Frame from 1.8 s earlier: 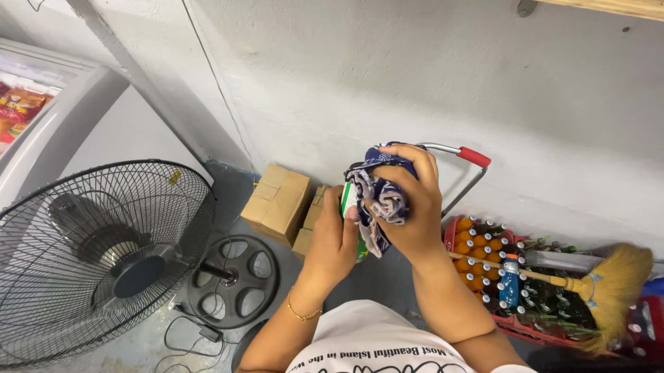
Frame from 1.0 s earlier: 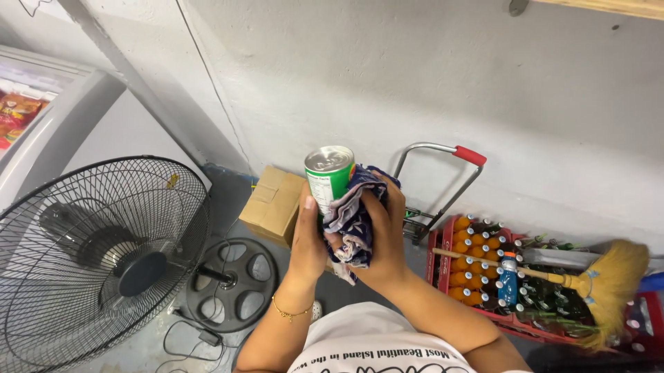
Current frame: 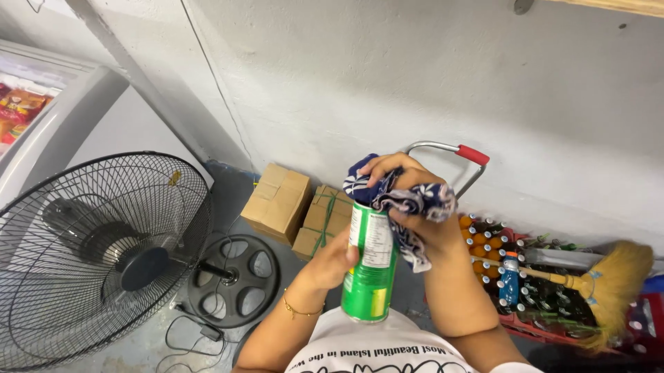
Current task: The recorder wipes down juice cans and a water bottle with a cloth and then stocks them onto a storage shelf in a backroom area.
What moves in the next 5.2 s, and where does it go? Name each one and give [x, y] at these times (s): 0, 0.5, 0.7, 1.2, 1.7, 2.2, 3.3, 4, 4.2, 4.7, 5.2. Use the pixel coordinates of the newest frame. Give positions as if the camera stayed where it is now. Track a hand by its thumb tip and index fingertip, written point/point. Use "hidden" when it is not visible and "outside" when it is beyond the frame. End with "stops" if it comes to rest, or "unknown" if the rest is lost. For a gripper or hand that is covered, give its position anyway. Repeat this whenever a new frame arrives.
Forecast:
navy and white patterned cloth: [403, 203] [354, 224] [367, 213] [399, 186] [381, 200] [379, 202] [363, 218] [349, 228] [358, 230] [342, 232] [347, 231]
green Del Monte juice can: [371, 261] [324, 193] [342, 197] [370, 239] [357, 228] [350, 224] [328, 187] [299, 180] [294, 181] [275, 174] [276, 172]
left hand: [358, 254]/[382, 221] [297, 192]/[313, 162] [332, 196]/[330, 167] [355, 224]/[368, 196] [371, 239]/[344, 196] [369, 236]/[343, 197] [339, 207]/[305, 169] [259, 192]/[302, 169] [241, 174]/[293, 157] [222, 170]/[278, 145] [226, 167]/[284, 145]
right hand: [385, 215]/[392, 205] [328, 238]/[359, 188] [339, 221]/[371, 174] [383, 180]/[392, 186] [359, 207]/[364, 179] [354, 213]/[362, 183] [341, 228]/[360, 198] [327, 258]/[329, 231] [341, 245]/[346, 235] [322, 246]/[326, 225] [336, 246]/[330, 218]

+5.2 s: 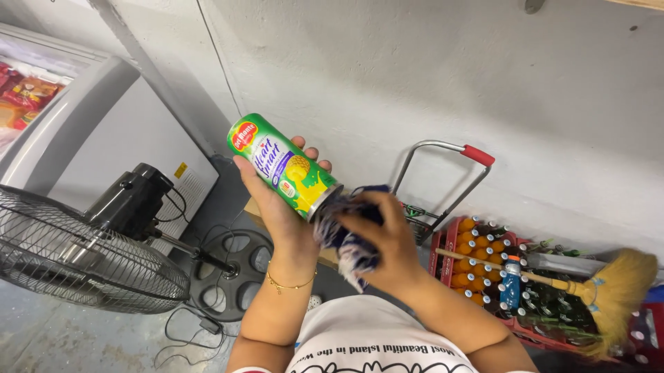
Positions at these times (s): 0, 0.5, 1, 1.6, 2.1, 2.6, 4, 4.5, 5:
navy and white patterned cloth: [351, 230] [398, 208] [392, 186] [399, 203] [388, 215] [383, 210] outside outside outside
green Del Monte juice can: [283, 168] [292, 168] [367, 239] [363, 254] [354, 223] [345, 181] outside outside outside
left hand: [235, 161]/[293, 142] [237, 167]/[295, 139] [371, 225]/[369, 187] [364, 224]/[374, 189] [342, 226]/[351, 190] [352, 209]/[337, 138] outside outside outside
right hand: [339, 245]/[335, 216] [382, 200]/[383, 177] [365, 220]/[375, 179] [372, 245]/[384, 212] [359, 237]/[373, 201] [361, 214]/[371, 172] outside outside outside

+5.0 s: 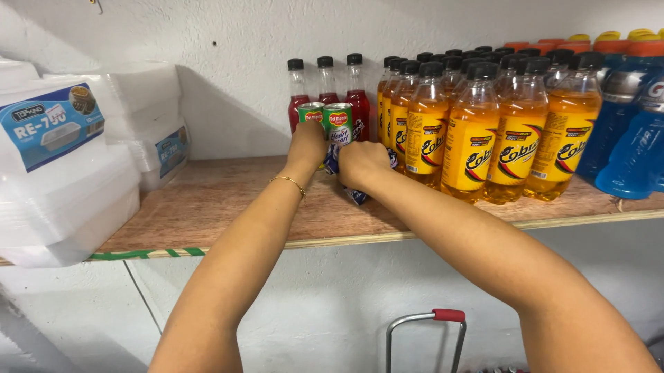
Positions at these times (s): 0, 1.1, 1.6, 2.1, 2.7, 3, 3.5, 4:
navy and white patterned cloth: [344, 171] [418, 201] outside outside outside outside outside outside
green Del Monte juice can: [337, 133] [354, 115] hidden hidden hidden hidden hidden hidden
left hand: [321, 140]/[323, 142] [385, 171]/[396, 155] outside outside outside outside outside outside
right hand: [350, 167]/[357, 170] [422, 212]/[410, 161] outside outside outside outside outside outside

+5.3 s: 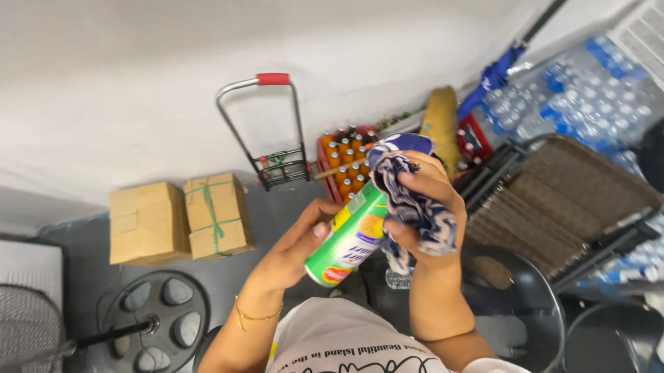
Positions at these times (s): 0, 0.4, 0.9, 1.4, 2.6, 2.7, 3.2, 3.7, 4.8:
navy and white patterned cloth: [410, 197] [336, 211] [260, 205] [170, 240] [190, 218] [180, 234] [205, 170] [173, 202] [124, 247]
green Del Monte juice can: [351, 234] [266, 244] [173, 245] [119, 262] [180, 207] [151, 202] [175, 241] [185, 259] [121, 215]
left hand: [324, 231]/[348, 217] [192, 210]/[272, 216] [216, 275]/[138, 210] [171, 282]/[111, 220] [171, 240]/[170, 203] [165, 241]/[168, 201] [127, 252]/[155, 193] [136, 259]/[165, 211] [107, 254]/[109, 210]
right hand: [378, 226]/[398, 178] [311, 242]/[306, 180] [238, 201]/[246, 180] [152, 273]/[137, 231] [163, 260]/[160, 238] [161, 293]/[146, 267] [181, 193]/[194, 139] [141, 227]/[155, 203] [108, 287]/[66, 261]

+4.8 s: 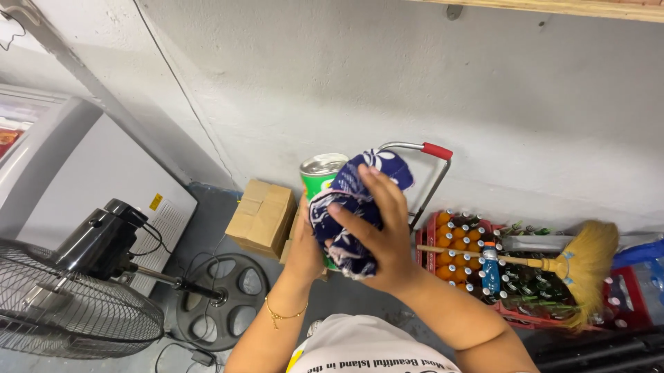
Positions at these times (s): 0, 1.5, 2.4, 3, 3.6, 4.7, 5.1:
navy and white patterned cloth: [355, 212] [388, 192] [413, 222] [377, 231] [349, 232] [339, 208] [360, 206]
green Del Monte juice can: [322, 189] [349, 219] [343, 241] [343, 209] [321, 194] [305, 204] [320, 214]
left hand: [310, 210]/[316, 181] [341, 221]/[352, 192] [365, 273]/[348, 214] [326, 234]/[334, 183] [299, 204]/[319, 172] [305, 201]/[312, 186] [314, 213]/[327, 200]
right hand: [325, 234]/[329, 204] [359, 213]/[368, 196] [395, 229]/[403, 221] [359, 263]/[370, 242] [332, 261]/[340, 248] [345, 246]/[344, 183] [355, 208]/[344, 193]

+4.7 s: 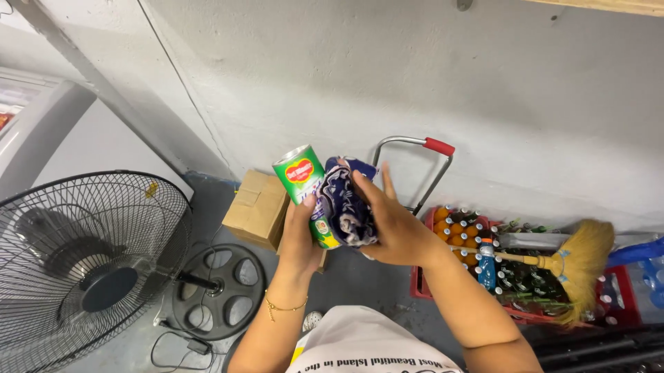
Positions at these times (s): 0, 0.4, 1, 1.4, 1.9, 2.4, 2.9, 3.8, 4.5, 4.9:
navy and white patterned cloth: [345, 202] [367, 200] [353, 204] [371, 207] [348, 238] [340, 240] [345, 241] [345, 233] [414, 206] [398, 219]
green Del Monte juice can: [309, 197] [325, 207] [328, 203] [344, 218] [326, 197] [307, 190] [309, 186] [281, 183] [317, 202] [326, 211]
left hand: [309, 194]/[317, 178] [318, 206]/[332, 193] [299, 184]/[331, 179] [329, 202]/[343, 194] [303, 187]/[326, 180] [271, 188]/[315, 176] [271, 180]/[319, 174] [253, 178]/[305, 168] [331, 210]/[303, 174] [337, 221]/[330, 185]
right hand: [350, 241]/[352, 177] [362, 202]/[351, 187] [339, 237]/[339, 190] [346, 227]/[351, 185] [328, 260]/[322, 226] [320, 270]/[311, 232] [325, 270]/[319, 232] [320, 243]/[320, 228] [385, 218]/[388, 197] [377, 230]/[368, 216]

